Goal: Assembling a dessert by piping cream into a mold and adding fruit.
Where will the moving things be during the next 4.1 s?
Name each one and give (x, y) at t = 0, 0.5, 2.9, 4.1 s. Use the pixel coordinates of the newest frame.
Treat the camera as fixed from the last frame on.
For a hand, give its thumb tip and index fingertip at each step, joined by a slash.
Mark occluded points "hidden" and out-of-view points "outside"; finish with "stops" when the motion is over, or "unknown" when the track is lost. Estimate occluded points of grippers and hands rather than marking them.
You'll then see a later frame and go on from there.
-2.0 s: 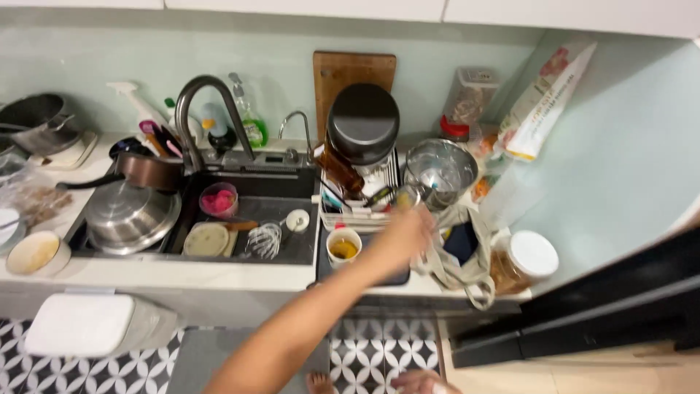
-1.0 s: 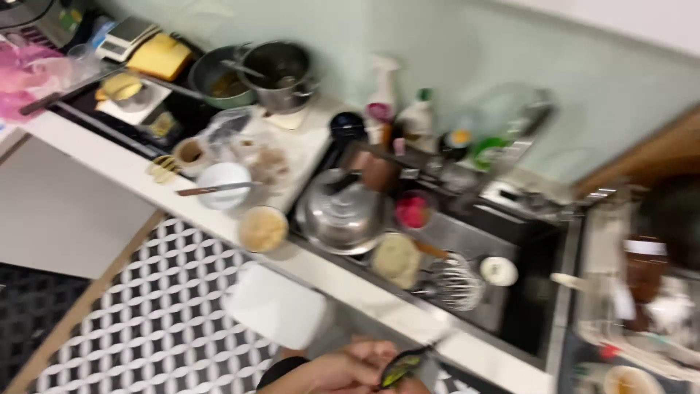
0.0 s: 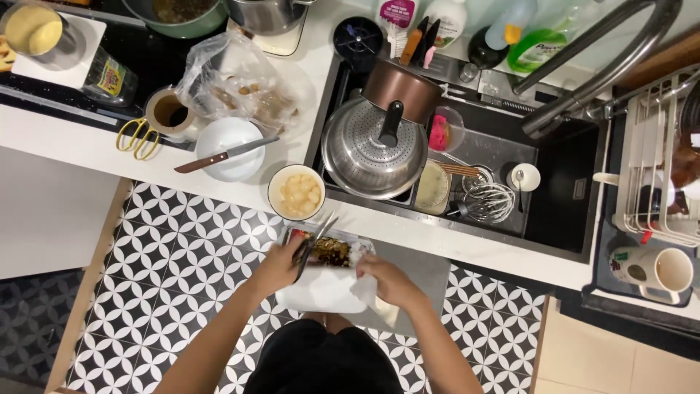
black and green scissors: (311, 244) (308, 281) (190, 163) (78, 115)
piping bag of cream: (377, 303) (402, 284) hidden outside
left hand: (301, 265)/(305, 246) (314, 298)/(308, 287) (161, 190)/(165, 178) outside
right hand: (364, 284)/(361, 273) (436, 278)/(433, 279) unknown

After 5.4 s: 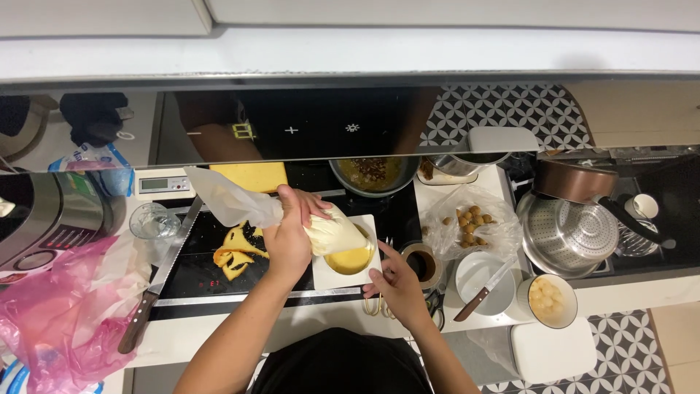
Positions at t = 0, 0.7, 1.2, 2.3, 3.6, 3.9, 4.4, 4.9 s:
piping bag of cream: (312, 227) (311, 229) (304, 231) (303, 231) (303, 232) (303, 233) (295, 225) (326, 225)
left hand: (281, 186)/(305, 220) (285, 188)/(305, 220) (280, 189)/(301, 224) (279, 188)/(298, 225) (277, 188)/(293, 225) (282, 186)/(298, 221) (296, 188)/(307, 217) (353, 203)/(347, 203)
right hand: (372, 272)/(376, 244) (371, 231)/(362, 219) (378, 240)/(382, 219) (357, 219)/(345, 211) (360, 214)/(349, 210) (345, 206)/(337, 207) (369, 258)/(370, 220) (356, 274)/(370, 224)

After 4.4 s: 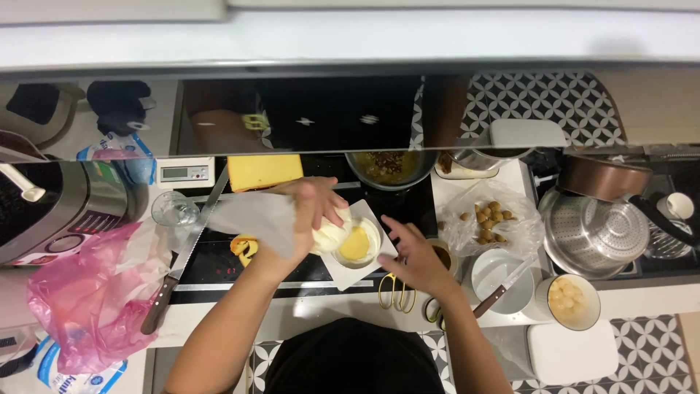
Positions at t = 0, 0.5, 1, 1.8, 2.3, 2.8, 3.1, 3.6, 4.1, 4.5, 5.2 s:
piping bag of cream: (306, 227) (361, 227) (369, 221) (365, 219) (359, 212) (268, 244) (172, 277) (217, 285) (228, 308) stops
white bowl of peeled fruit: (571, 301) (571, 301) (571, 301) (571, 301) (571, 301) (571, 301) (571, 301) (571, 301) (579, 292) (614, 294) (460, 300)
left hand: (307, 190)/(319, 219) (366, 204)/(360, 205) (357, 216)/(352, 203) (374, 214)/(374, 195) (359, 215)/(364, 198) (307, 195)/(312, 214) (245, 250)/(208, 210) (243, 300)/(199, 284) (307, 309)/(301, 299) (480, 325)/(477, 321) (459, 316)/(457, 298)
right hand: (382, 257)/(383, 219) (368, 273)/(383, 223) (366, 273)/(381, 223) (366, 273)/(382, 223) (365, 276)/(382, 224) (372, 263)/(395, 220) (213, 297)/(224, 240) (260, 347)/(261, 328) (553, 310)/(617, 295) (575, 303)/(657, 287) (445, 337)/(484, 262)

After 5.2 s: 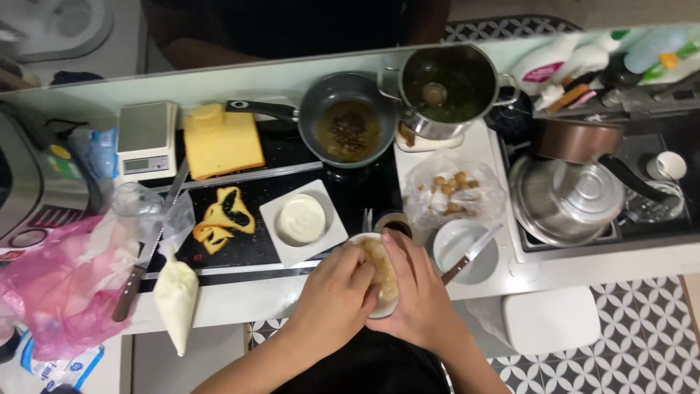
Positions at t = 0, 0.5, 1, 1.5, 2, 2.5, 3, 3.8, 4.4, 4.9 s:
white bowl of peeled fruit: (375, 275) (377, 261) (377, 259) (361, 267) (364, 262) (369, 259) (360, 262) (360, 262) (366, 261) (369, 259)
left hand: (375, 291)/(371, 273) (297, 221)/(299, 212) (289, 224)/(295, 217) (362, 253)/(357, 243) (296, 228)/(289, 222) (282, 224)/(282, 220) (339, 248)/(340, 240) (328, 254)/(319, 242) (304, 226)/(307, 217) (302, 225)/(310, 218)
right hand: (362, 311)/(388, 236) (362, 296)/(400, 223) (360, 294)/(400, 220) (344, 297)/(370, 220) (351, 299)/(380, 223) (355, 295)/(386, 219) (345, 300)/(376, 219) (346, 301)/(379, 226) (352, 297)/(385, 221) (354, 295)/(389, 220)

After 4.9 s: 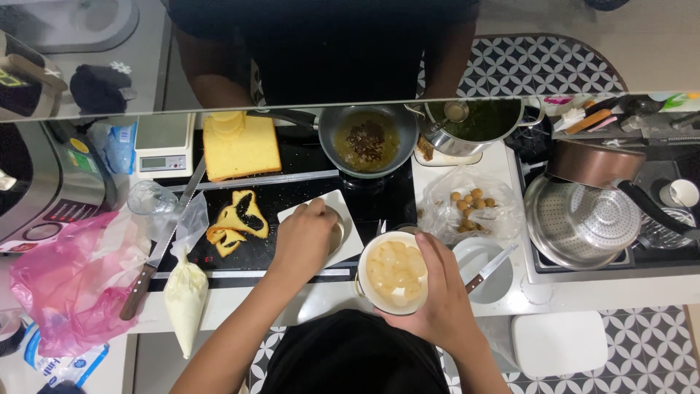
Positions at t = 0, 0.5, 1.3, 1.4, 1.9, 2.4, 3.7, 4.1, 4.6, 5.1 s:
left hand: (324, 233)/(333, 226) (389, 302)/(405, 287) (310, 238)/(316, 227) (308, 238)/(317, 224) (314, 239)/(322, 234) (373, 290)/(385, 275) (301, 241)/(310, 234) (318, 244)/(327, 238) (371, 293)/(373, 285) (322, 251)/(324, 242)
right hand: (378, 308)/(422, 235) (383, 316)/(408, 235) (385, 312)/(420, 233) (386, 312)/(420, 233) (384, 309)/(422, 234) (375, 309)/(407, 231) (383, 308)/(422, 229) (380, 309)/(420, 229) (373, 306)/(394, 238) (382, 311)/(411, 235)

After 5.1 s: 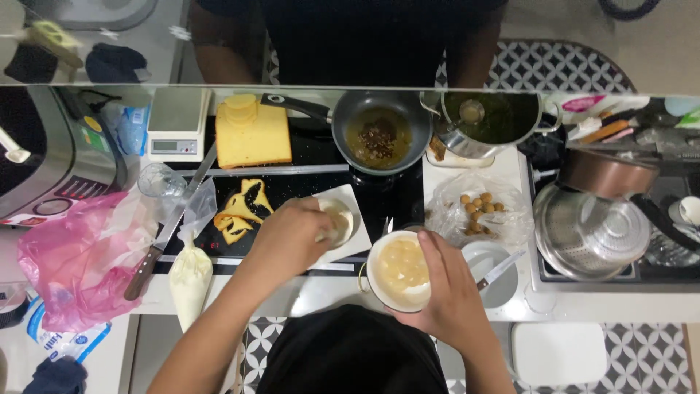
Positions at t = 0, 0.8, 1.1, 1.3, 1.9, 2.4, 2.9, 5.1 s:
white bowl of peeled fruit: (400, 270) (402, 266) (398, 266) (394, 268) (408, 268) (413, 267) (415, 269) (530, 325)
left hand: (331, 244)/(333, 235) (323, 233)/(325, 235) (377, 287)/(378, 285) (386, 295)/(385, 291) (381, 261)/(386, 258) (340, 226)/(340, 219) (339, 236)/(339, 237) (239, 129)/(235, 128)
right hand: (388, 307)/(423, 232) (388, 304)/(429, 227) (384, 302)/(418, 228) (384, 301)/(412, 234) (391, 305)/(429, 230) (395, 303)/(441, 229) (396, 303)/(444, 231) unknown

